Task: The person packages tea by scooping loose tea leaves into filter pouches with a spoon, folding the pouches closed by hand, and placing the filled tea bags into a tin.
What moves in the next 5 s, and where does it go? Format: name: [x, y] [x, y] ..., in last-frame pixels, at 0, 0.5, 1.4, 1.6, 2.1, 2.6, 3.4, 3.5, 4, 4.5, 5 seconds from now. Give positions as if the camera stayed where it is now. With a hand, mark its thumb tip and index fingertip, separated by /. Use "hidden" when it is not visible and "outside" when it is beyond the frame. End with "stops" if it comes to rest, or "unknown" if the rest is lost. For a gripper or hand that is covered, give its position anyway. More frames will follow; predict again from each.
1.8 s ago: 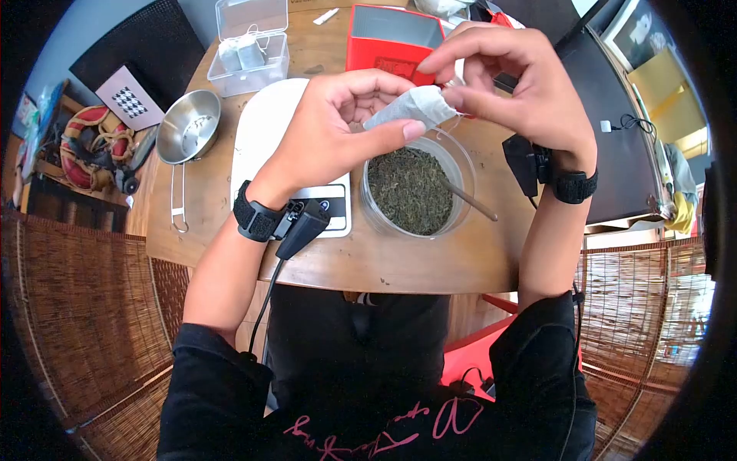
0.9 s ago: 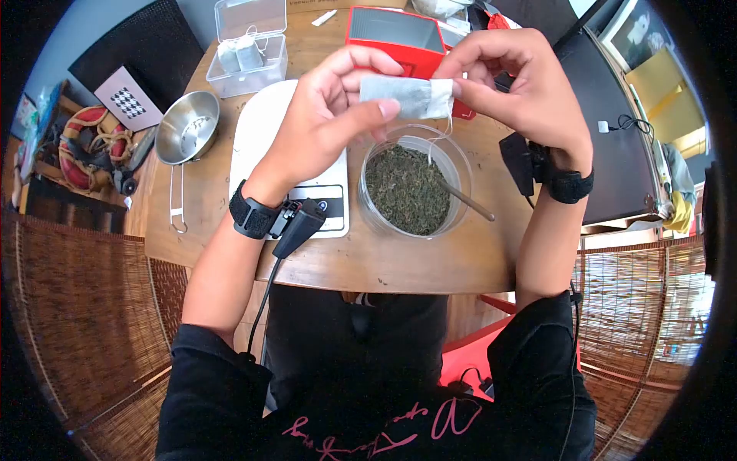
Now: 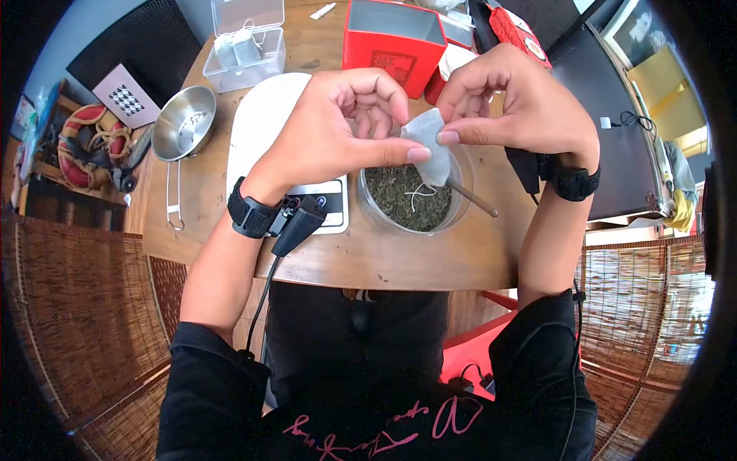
left hand: [416, 156]/[403, 123] [408, 127]/[409, 112] [401, 132]/[393, 126] [404, 140]/[395, 134] [406, 140]/[396, 133] [409, 141]/[402, 133] [404, 139]/[402, 129] [405, 137]/[402, 129] [412, 132]/[405, 126] [417, 128]/[418, 110] [416, 132]/[411, 120]
right hand: [444, 138]/[448, 129] [456, 139]/[460, 134] [460, 149]/[463, 138] [464, 142]/[461, 130] [460, 138]/[462, 130] [456, 138]/[463, 133] [456, 140]/[465, 134] [455, 140]/[464, 133] [456, 141]/[462, 130] [457, 125]/[465, 123] [462, 123]/[463, 118]

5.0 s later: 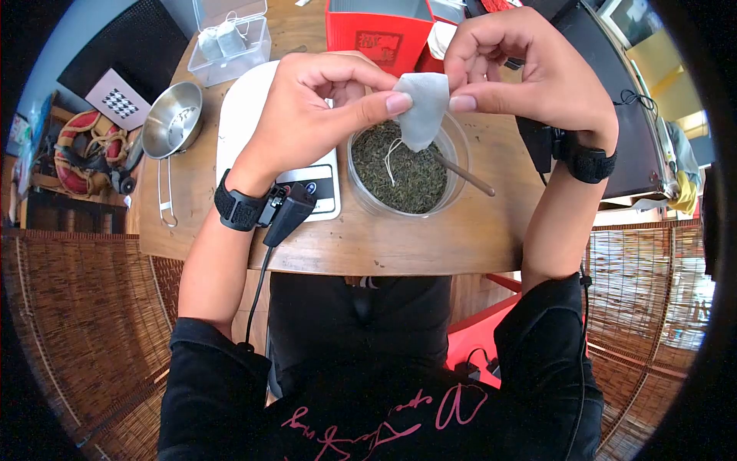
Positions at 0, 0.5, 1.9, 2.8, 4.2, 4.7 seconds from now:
white drawstring tea pouch: [421, 109] [421, 123] [398, 74] [428, 91] [418, 94] [402, 139]
left hand: [401, 109]/[396, 98] [400, 108]/[391, 107] [362, 66]/[376, 92] [371, 60]/[366, 100] [382, 88]/[386, 62] [400, 115]/[387, 94]
right hand: [450, 97]/[451, 92] [435, 105]/[447, 101] [430, 66]/[430, 53] [451, 70]/[452, 66] [481, 121]/[484, 106] [439, 126]/[437, 117]

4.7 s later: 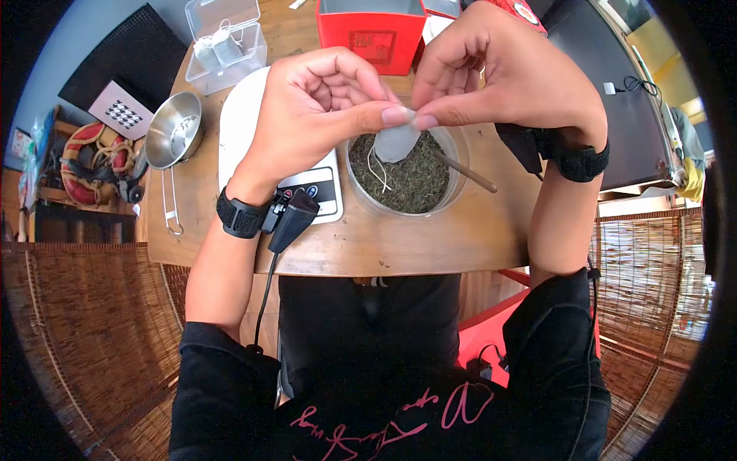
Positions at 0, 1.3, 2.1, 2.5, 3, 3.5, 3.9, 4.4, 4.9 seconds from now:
white drawstring tea pouch: [396, 138] [415, 125] [421, 104] [419, 101] [415, 103] [415, 110] [419, 106] [413, 81] [412, 92]
left hand: [393, 114]/[379, 94] [392, 113]/[389, 100] [395, 108]/[390, 97] [389, 110]/[385, 104] [389, 113]/[385, 107] [388, 110]/[384, 107] [389, 114]/[383, 111] [395, 102]/[388, 86] [399, 111]/[388, 102]
right hand: [431, 124]/[430, 114] [437, 104]/[436, 96] [445, 118]/[449, 114] [443, 116]/[452, 112] [447, 119]/[455, 116] [443, 121]/[447, 115] [443, 116]/[446, 111] [433, 96]/[445, 97] [424, 86]/[443, 96]

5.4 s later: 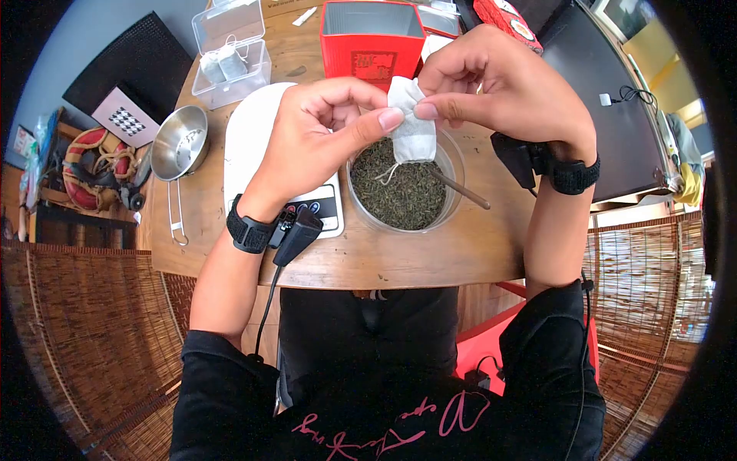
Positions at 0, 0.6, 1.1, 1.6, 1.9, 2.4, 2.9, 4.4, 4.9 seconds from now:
white drawstring tea pouch: [411, 121] [414, 112] [421, 113] [420, 104] [417, 114] [417, 124] [410, 120] [415, 103] [411, 107]
left hand: [397, 122]/[390, 116] [397, 146]/[389, 129] [398, 134]/[394, 124] [406, 159]/[400, 100] [399, 130]/[391, 111] [391, 133]/[387, 122] [385, 120]/[382, 113] [387, 133]/[377, 130] [379, 132]/[375, 128]
right hand: [420, 115]/[428, 108] [413, 102]/[420, 103] [431, 113]/[439, 103] [431, 101]/[442, 98] [440, 114]/[451, 106] [438, 134]/[443, 119] [436, 136]/[443, 123] [434, 128]/[458, 120] [432, 132]/[449, 123]

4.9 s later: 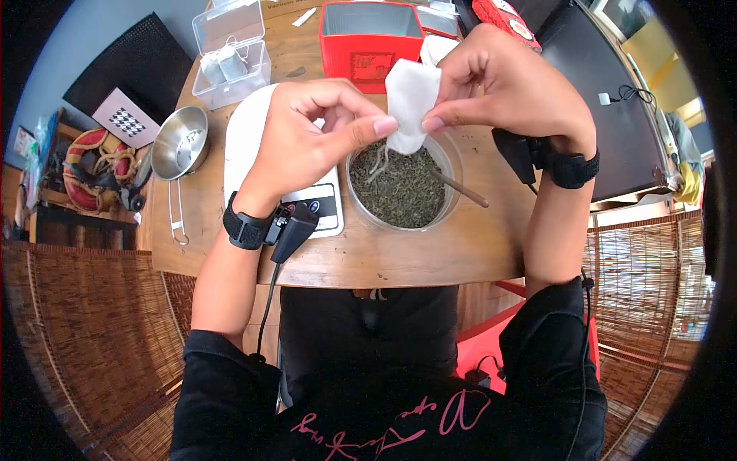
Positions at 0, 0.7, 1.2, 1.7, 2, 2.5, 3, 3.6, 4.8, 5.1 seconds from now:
white drawstring tea pouch: [410, 106] [407, 107] [408, 102] [418, 119] [414, 121] [408, 106] [380, 112] [391, 108] [417, 119] [415, 128]
left hand: [379, 132]/[374, 127] [387, 121]/[381, 114] [395, 121]/[389, 114] [395, 116]/[389, 105] [383, 122]/[383, 109] [389, 139]/[381, 99] [367, 104]/[361, 96] [353, 77]/[350, 79] [392, 127]/[387, 120] [388, 132]/[377, 128]
right hand: [430, 131]/[447, 122] [430, 125]/[447, 119] [430, 129]/[439, 120] [433, 97]/[432, 91] [427, 101]/[430, 98] [423, 85]/[431, 91] [412, 125]/[411, 108] [432, 112]/[426, 98] [444, 108]/[443, 98] [444, 114]/[443, 102]

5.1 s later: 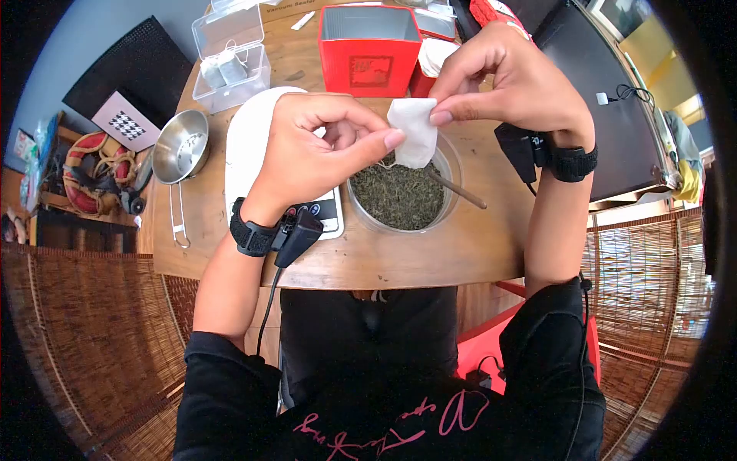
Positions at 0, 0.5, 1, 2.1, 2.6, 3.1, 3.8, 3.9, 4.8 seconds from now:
white drawstring tea pouch: [413, 131] [493, 44] [444, 52] [444, 52] [444, 52] [444, 52] hidden hidden hidden
white drawstring tea pouch: [231, 68] [231, 68] [231, 68] [231, 68] hidden hidden [413, 72] [411, 70] [387, 96]
left hand: [387, 135]/[377, 132] [384, 112]/[376, 115] [385, 118]/[378, 118] [339, 80]/[336, 71] [238, 43]/[231, 34] [224, 59]/[225, 53] [419, 29]/[410, 8] [415, 36]/[402, 12] [374, 60]/[365, 56]
right hand: [442, 117]/[441, 105] [499, 25]/[495, 37] [463, 37]/[469, 34] outside outside [588, 10]/outside [462, 28]/[460, 26] [450, 35]/[451, 36] [413, 68]/[415, 39]

